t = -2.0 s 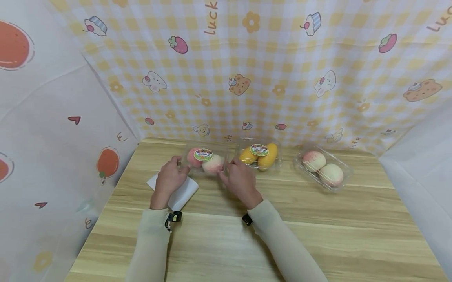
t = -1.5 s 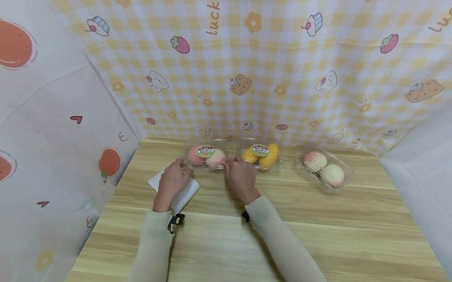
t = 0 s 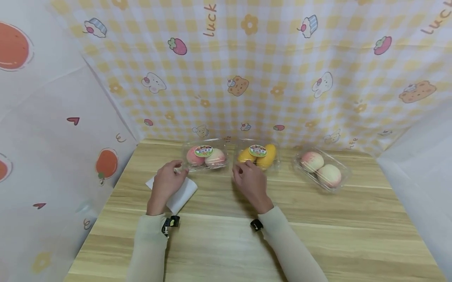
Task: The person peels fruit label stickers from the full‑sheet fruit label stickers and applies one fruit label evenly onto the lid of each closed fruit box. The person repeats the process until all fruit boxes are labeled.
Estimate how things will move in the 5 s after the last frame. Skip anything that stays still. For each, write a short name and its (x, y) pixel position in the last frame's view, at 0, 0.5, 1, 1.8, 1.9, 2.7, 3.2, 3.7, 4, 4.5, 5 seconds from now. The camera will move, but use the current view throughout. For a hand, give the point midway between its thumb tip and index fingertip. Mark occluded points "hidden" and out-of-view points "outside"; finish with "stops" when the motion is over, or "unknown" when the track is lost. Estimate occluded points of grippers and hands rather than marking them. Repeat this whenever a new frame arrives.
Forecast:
left hand: (181, 165) (190, 163) (223, 169) (264, 171) (271, 172) (296, 167) (298, 164) (298, 162) (296, 166) (293, 175) (293, 181)
right hand: (233, 168) (248, 173) (268, 175) (318, 171) (324, 171) (348, 175) (350, 176) (348, 181) (349, 181) (345, 186) (348, 189)

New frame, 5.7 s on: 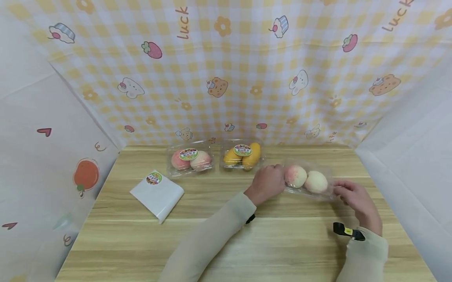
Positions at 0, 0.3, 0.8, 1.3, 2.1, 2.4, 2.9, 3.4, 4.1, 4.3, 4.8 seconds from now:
clear box of pale peaches: (307, 179) (305, 182) (301, 185) (295, 191) (279, 192) (273, 192) (262, 192) (249, 192) (243, 192) stops
left hand: (278, 179) (276, 183) (275, 186) (270, 198) (251, 202) (246, 201) (234, 202) (221, 200) (215, 201) (214, 201) (211, 197)
right hand: (332, 187) (332, 190) (329, 192) (323, 195) (305, 194) (299, 195) (287, 196) (274, 198) (269, 197) stops

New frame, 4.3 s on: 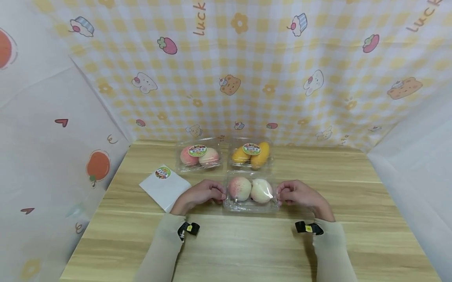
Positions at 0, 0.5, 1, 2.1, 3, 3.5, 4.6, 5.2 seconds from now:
white sticker backing sheet: (165, 189) (165, 189) (165, 189) (165, 191) (164, 180) (188, 186) (237, 208) (243, 210)
oval fruit label sticker: (163, 172) (163, 172) hidden (162, 175) (166, 162) (198, 171) (252, 192) (255, 200)
left hand: (222, 198) (219, 195) (172, 173) (151, 182) (155, 169) (187, 176) (241, 196) (245, 193)
right hand: (276, 198) (276, 197) (276, 198) (276, 198) (277, 198) (277, 197) (259, 181) (255, 189)

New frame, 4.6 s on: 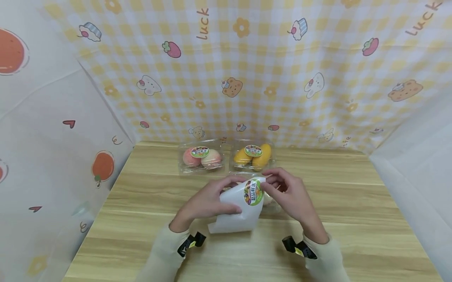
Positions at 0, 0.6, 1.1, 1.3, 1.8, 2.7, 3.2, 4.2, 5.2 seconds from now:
white sticker backing sheet: (238, 208) (244, 210) (237, 212) (238, 213) (238, 213) (236, 215) (234, 214) (224, 206) (225, 208)
oval fruit label sticker: (254, 192) (256, 200) (252, 199) (253, 200) (253, 202) (253, 202) (252, 202) (247, 192) (246, 191)
left hand: (242, 196) (246, 193) (244, 194) (245, 194) (246, 195) (246, 195) (246, 194) (234, 185) (225, 183)
right hand: (260, 181) (256, 190) (253, 189) (252, 190) (251, 192) (251, 193) (251, 194) (253, 193) (255, 192)

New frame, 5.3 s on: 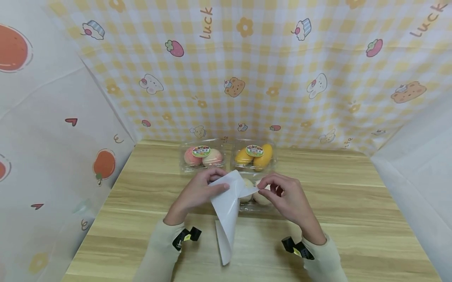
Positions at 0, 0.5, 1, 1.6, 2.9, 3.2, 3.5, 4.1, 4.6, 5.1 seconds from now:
white sticker backing sheet: (227, 208) (228, 210) (216, 208) (188, 203) (178, 204) stops
oval fruit label sticker: (249, 191) (252, 189) (252, 188) (252, 188) (255, 185) stops
left hand: (225, 183) (220, 186) (206, 186) (170, 183) (154, 184) (182, 175) (215, 178) (243, 190) stops
right hand: (257, 192) (258, 191) (259, 191) (260, 190) (265, 186) stops

